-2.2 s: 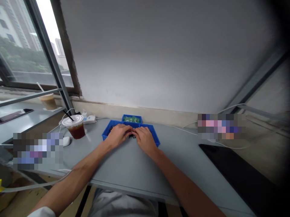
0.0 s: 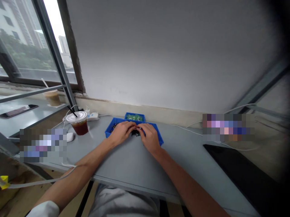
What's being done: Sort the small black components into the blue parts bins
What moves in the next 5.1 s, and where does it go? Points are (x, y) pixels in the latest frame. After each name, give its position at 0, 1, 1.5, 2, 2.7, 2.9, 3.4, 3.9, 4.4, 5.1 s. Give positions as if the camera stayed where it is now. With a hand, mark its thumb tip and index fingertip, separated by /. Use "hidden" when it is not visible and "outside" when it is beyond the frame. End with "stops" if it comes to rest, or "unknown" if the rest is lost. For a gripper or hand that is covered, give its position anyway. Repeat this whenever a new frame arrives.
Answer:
left hand: (135, 127)/(137, 128) (136, 130)/(136, 132) (136, 130)/(136, 132) (135, 129)/(136, 132) (130, 123)/(131, 123) (120, 116)/(121, 114) (131, 130)/(132, 131) (131, 130)/(130, 131) (130, 129)/(130, 131) (130, 134)/(129, 134)

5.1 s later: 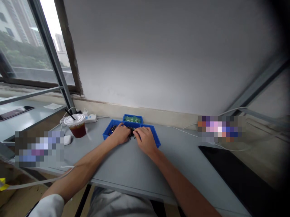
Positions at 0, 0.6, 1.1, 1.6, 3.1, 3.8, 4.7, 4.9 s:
left hand: (128, 136)/(127, 136) (129, 135)/(129, 136) (135, 128)/(137, 129) (136, 128)/(138, 129) (135, 132)/(135, 133) (135, 131)/(135, 132) (134, 132)/(134, 135) (129, 127)/(128, 129)

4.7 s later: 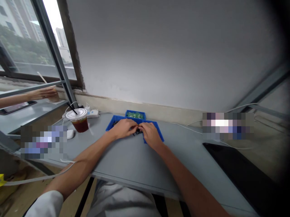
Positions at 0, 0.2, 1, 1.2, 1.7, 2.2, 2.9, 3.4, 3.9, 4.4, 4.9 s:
left hand: (137, 128)/(137, 130) (132, 122)/(131, 125) (128, 132)/(128, 130) (127, 132)/(127, 129) (125, 130)/(126, 129) (135, 127)/(137, 127) (138, 128)/(140, 121) (139, 126)/(139, 126) stops

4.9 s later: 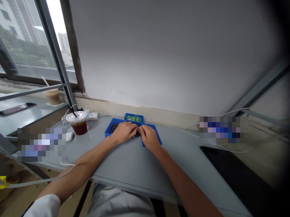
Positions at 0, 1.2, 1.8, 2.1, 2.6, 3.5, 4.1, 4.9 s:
left hand: (137, 129)/(137, 130) (127, 120)/(126, 122) (131, 126)/(131, 127) (130, 127)/(129, 129) (129, 127)/(129, 129) (137, 129)/(139, 129) stops

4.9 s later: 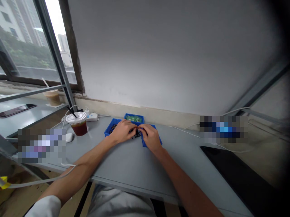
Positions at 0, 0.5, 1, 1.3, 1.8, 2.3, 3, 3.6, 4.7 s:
right hand: (141, 128)/(137, 129) (140, 128)/(139, 130) (141, 127)/(139, 131) (140, 128)/(138, 131) (140, 128)/(138, 130) (139, 129)/(139, 135) (139, 129)/(138, 132) (140, 128)/(137, 128) (140, 128)/(140, 135)

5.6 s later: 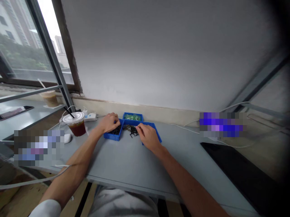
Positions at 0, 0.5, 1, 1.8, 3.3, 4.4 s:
left hand: (119, 121)/(116, 125) (130, 127)/(130, 127) (132, 124)/(131, 125) (131, 119)/(131, 120) (128, 130)/(129, 129) (134, 126)/(135, 128)

